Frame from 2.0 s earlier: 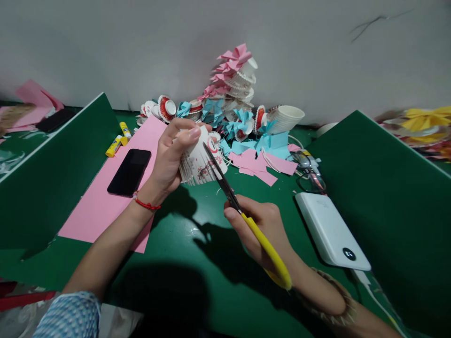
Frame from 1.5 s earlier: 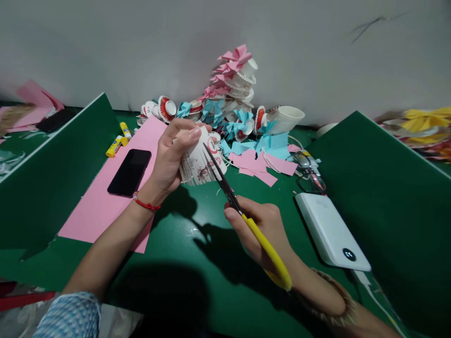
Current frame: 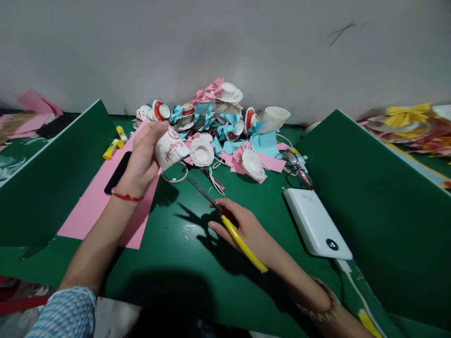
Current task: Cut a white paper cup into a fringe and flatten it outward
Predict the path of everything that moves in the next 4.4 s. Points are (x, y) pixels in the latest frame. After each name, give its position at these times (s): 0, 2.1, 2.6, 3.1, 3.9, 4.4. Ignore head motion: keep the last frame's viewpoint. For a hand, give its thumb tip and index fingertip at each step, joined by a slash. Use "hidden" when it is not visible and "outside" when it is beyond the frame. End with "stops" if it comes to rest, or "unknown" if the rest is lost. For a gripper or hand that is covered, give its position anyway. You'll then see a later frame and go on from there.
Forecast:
white paper cup with red print: (171, 148) (179, 156) (180, 156) (179, 156) (168, 147) (172, 151)
scissors with yellow and red handles: (219, 212) (202, 213) stops
paper cup hat with pink bow: (252, 163) (270, 67) (257, 86) (243, 106) stops
paper cup hat with pink bow: (202, 151) (202, 151) (202, 151) (202, 151) (192, 146) (176, 101)
left hand: (170, 121)/(164, 127) (188, 133)/(180, 134) (188, 133)/(180, 134) (187, 134)/(180, 135) (170, 120)/(165, 125) (178, 127)/(173, 129)
right hand: (208, 221)/(210, 210) (273, 83)/(273, 83) unknown

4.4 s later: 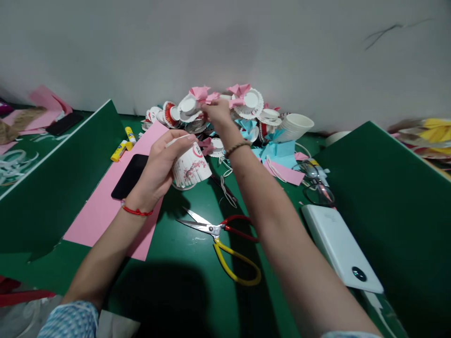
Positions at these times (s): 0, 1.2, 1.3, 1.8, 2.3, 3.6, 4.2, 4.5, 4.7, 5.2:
white paper cup with red print: (190, 163) (185, 162) (184, 159) (187, 155) (182, 149) (202, 162) stops
scissors with yellow and red handles: (217, 232) (217, 234) (216, 234) (251, 220) (228, 210) (246, 211) stops
paper cup hat with pink bow: (192, 104) (194, 113) stops
left hand: (198, 137)/(191, 139) (186, 129)/(184, 134) (186, 130)/(184, 135) (182, 117)/(185, 128) (173, 108)/(171, 123) (196, 129)/(193, 134) (200, 128)/(193, 135) (199, 128)/(193, 134) (200, 129)/(193, 133) (202, 130)/(196, 138)
right hand: (201, 106)/(198, 108) (242, 234)/(223, 222) (241, 242)/(220, 224) (240, 228)/(237, 216) (215, 217)/(211, 217) (233, 217)/(228, 219) (234, 217)/(226, 218) (234, 216)/(226, 219) (233, 216)/(226, 219) (229, 216)/(228, 222)

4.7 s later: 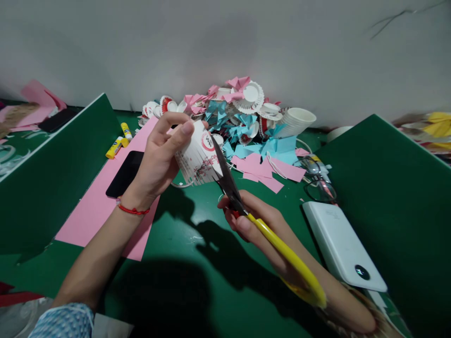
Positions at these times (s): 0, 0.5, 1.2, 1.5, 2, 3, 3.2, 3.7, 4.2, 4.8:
white paper cup with red print: (198, 154) (198, 155) (199, 156) (200, 157) (200, 157) (200, 158) (200, 158) (201, 157) (191, 142) (197, 152)
left hand: (194, 119)/(187, 124) (195, 120)/(190, 129) (193, 122)/(188, 130) (195, 121)/(189, 131) (196, 122)/(190, 132) (196, 123)/(191, 132) (197, 124)/(192, 132) (198, 125)/(192, 131) (182, 115)/(177, 118) (196, 125)/(189, 126)
right hand: (230, 214)/(223, 217) (226, 213)/(226, 220) (225, 215)/(226, 220) (225, 215)/(227, 225) (225, 215)/(232, 229) (224, 213)/(233, 230) (224, 214)/(234, 230) (225, 212)/(233, 230) (221, 243)/(217, 209) (237, 237)/(219, 211)

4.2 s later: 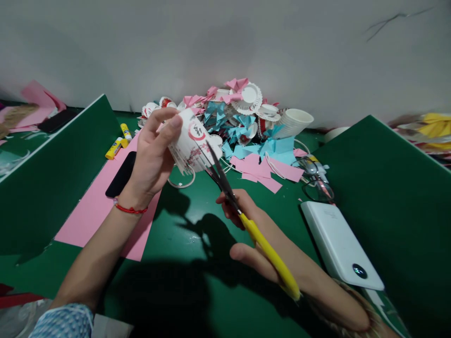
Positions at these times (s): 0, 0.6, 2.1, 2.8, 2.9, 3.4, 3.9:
white paper cup with red print: (190, 143) (196, 153) (201, 156) stops
left hand: (181, 116)/(176, 119) (195, 126)/(188, 127) (199, 131)/(191, 131) (200, 128)/(193, 131) stops
right hand: (219, 242)/(216, 209) (235, 235)/(218, 211) (234, 224)/(225, 219) (229, 219)/(224, 227) (229, 219)/(227, 229) (225, 217)/(232, 232) (222, 214)/(232, 232)

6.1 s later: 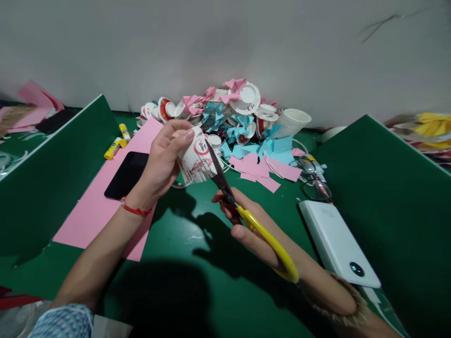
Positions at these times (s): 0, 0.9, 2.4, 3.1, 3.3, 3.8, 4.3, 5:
left hand: (197, 129)/(189, 133) (198, 131)/(188, 133) (204, 135)/(192, 137) (205, 136)/(193, 137) (206, 136)/(192, 136) (191, 125)/(185, 128) (198, 128)/(190, 131) (198, 129)/(191, 132)
right hand: (232, 229)/(214, 206) (231, 216)/(219, 217) (223, 207)/(231, 227) (222, 207)/(234, 228) (217, 212)/(224, 222) (231, 233)/(213, 209) (227, 231)/(215, 210) (229, 225)/(216, 210)

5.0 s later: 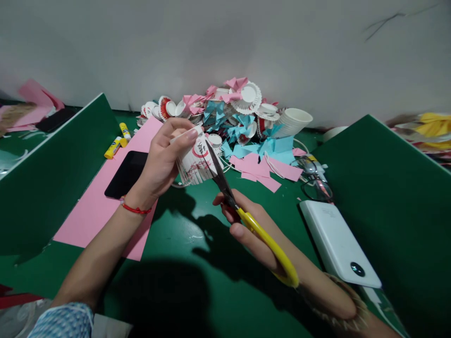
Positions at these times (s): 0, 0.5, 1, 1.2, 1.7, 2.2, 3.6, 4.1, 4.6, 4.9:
left hand: (200, 129)/(192, 131) (200, 128)/(190, 132) (201, 132)/(191, 132) (201, 133)/(191, 133) (199, 132)/(191, 134) (200, 132)/(190, 135) (198, 133)/(191, 135) (199, 133)/(191, 136) (202, 134)/(190, 135) (207, 139)/(190, 132)
right hand: (230, 225)/(216, 210) (230, 221)/(219, 214) (232, 219)/(220, 216) (231, 219)/(221, 217) (228, 215)/(220, 217) (226, 214)/(223, 220) (220, 208)/(233, 227) (220, 206)/(237, 228) (216, 208)/(230, 224) (213, 218)/(219, 216)

